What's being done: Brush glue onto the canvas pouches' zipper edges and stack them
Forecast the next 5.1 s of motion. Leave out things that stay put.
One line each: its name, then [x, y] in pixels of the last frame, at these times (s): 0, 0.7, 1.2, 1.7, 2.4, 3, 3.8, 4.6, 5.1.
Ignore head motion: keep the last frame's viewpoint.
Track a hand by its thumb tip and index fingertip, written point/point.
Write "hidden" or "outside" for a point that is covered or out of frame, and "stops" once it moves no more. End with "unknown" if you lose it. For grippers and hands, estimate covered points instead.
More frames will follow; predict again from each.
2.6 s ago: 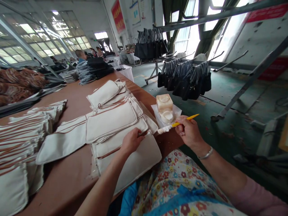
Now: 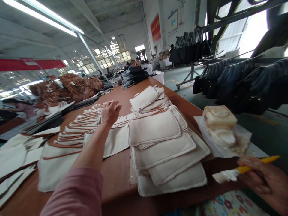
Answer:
yellow-handled glue brush: [244, 170] [271, 172] outside outside outside outside outside outside outside
white canvas zipper pouch: [110, 141] [114, 148] stops
white canvas zipper pouch: [154, 127] [158, 124] [159, 125] [168, 148] [195, 183] [216, 206] outside [180, 175] [183, 174]
left hand: [122, 106]/[120, 104] [167, 114]/[164, 111] [167, 115]/[163, 115] [183, 146]/[184, 142] [218, 160]/[204, 158] [236, 183]/[215, 179] outside/[230, 208] [152, 109]/[158, 133] [184, 143]/[178, 141]
right hand: [242, 159]/[252, 172] [271, 161]/[273, 169] outside outside outside outside outside outside outside

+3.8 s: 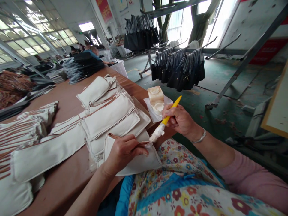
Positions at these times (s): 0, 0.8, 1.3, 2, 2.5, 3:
yellow-handled glue brush: [166, 120] [189, 105] [181, 108] [166, 100] [169, 108] [156, 113]
white canvas zipper pouch: [137, 157] [97, 143] [128, 146] [123, 142] [126, 144] [137, 146]
left hand: [147, 151]/[140, 149] [52, 100]/[86, 121] [127, 124]/[126, 123] [126, 123]/[125, 128] [128, 125]/[130, 126] [138, 128]/[141, 129]
right hand: [164, 113]/[169, 117] [191, 100]/[192, 103] [180, 104]/[183, 108] [163, 101]/[163, 103] [167, 105]/[167, 108] [153, 112]/[155, 116]

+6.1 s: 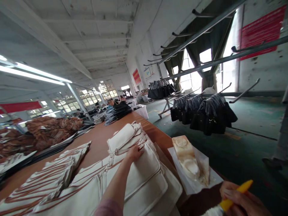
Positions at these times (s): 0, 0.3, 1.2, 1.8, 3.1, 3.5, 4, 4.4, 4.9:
yellow-handled glue brush: [230, 205] [239, 206] outside [224, 208] [232, 197] [227, 196] [236, 195] [235, 201] [210, 196]
white canvas zipper pouch: [137, 169] [137, 176] outside outside outside outside outside outside outside
left hand: [142, 153]/[140, 152] [143, 155]/[144, 152] outside outside [128, 193]/[125, 196] [169, 206]/[167, 202] outside [153, 215]/outside [156, 198]/[156, 189]

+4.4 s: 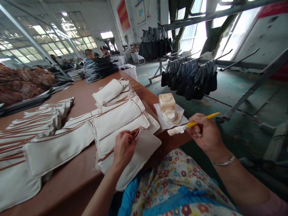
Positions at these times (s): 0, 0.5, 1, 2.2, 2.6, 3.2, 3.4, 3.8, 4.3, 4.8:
yellow-handled glue brush: [193, 124] [178, 122] [168, 119] [172, 119] [173, 126] [175, 128] [176, 129] [189, 128] [181, 109] [184, 116]
white canvas zipper pouch: [135, 155] [135, 153] [138, 155] [140, 159] [138, 160] [52, 149] [67, 150] stops
white canvas zipper pouch: [117, 118] [117, 118] [117, 118] [117, 118] [117, 118] [117, 118] [117, 118] [122, 114] [122, 117] [133, 143]
left hand: [135, 138]/[133, 140] [138, 131]/[138, 127] [147, 133]/[147, 132] [151, 146]/[150, 145] [134, 151]/[130, 157] [63, 117]/[63, 119] [109, 109]/[108, 108] [126, 104]/[124, 105] [126, 101]/[123, 102] [137, 123]/[134, 126]
right hand: [193, 120]/[197, 126] [179, 117]/[182, 122] [166, 116]/[168, 120] [169, 117]/[172, 121] [172, 123]/[175, 125] unknown

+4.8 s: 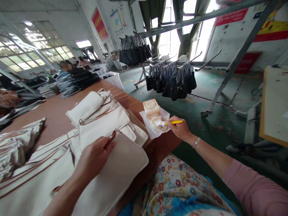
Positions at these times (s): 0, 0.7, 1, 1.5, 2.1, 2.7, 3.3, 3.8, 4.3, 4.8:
yellow-handled glue brush: [169, 123] [155, 140] [148, 140] [156, 136] [153, 144] [189, 132] [163, 147] [151, 144] [137, 147] [150, 138]
white canvas zipper pouch: [112, 174] [124, 185] [126, 189] [132, 191] [124, 190] [105, 162] [100, 177] [111, 182] [122, 196] [125, 191]
left hand: [118, 143]/[116, 147] [128, 157]/[131, 154] [128, 162]/[132, 161] [132, 173]/[135, 170] [138, 183]/[136, 183] [80, 136]/[93, 135] [95, 152]/[90, 152] [106, 156]/[107, 156] [125, 170]/[128, 167] [128, 179]/[130, 176]
right hand: [168, 121]/[168, 123] [150, 138]/[152, 143] [144, 142]/[146, 146] [151, 133]/[153, 139] [152, 142]/[154, 144] [190, 122]/[191, 128] [163, 140]/[163, 144] [150, 139]/[154, 142] [135, 145]/[138, 149] [145, 135]/[148, 141]

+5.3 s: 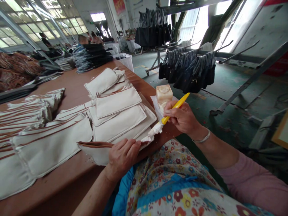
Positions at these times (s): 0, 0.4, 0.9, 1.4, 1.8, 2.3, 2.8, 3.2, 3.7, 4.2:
yellow-handled glue brush: [166, 119] [165, 126] [164, 129] [184, 126] [186, 122] [192, 121] [192, 110] [171, 110] [181, 108] [185, 124]
white canvas zipper pouch: [112, 151] [98, 166] [58, 145] [51, 144] stops
white canvas zipper pouch: [118, 103] [118, 103] [118, 103] [121, 101] [121, 100] [123, 100] [132, 151] [142, 163] [140, 153] [135, 150]
left hand: [140, 145]/[140, 147] [85, 157]/[83, 156] [75, 112]/[72, 106] [121, 93]/[119, 92] [125, 93]/[121, 92] [126, 97]/[124, 95] [137, 123]/[138, 118] [142, 140]/[144, 133] [141, 144]/[146, 138] [143, 146]/[141, 143]
right hand: [163, 116]/[165, 120] [163, 122]/[164, 125] [162, 122]/[165, 126] [185, 119]/[184, 124] [187, 116]/[187, 122] [194, 116]/[193, 121] [194, 102]/[196, 109] [170, 107]/[172, 114] [176, 103]/[177, 110] [182, 118]/[184, 122]

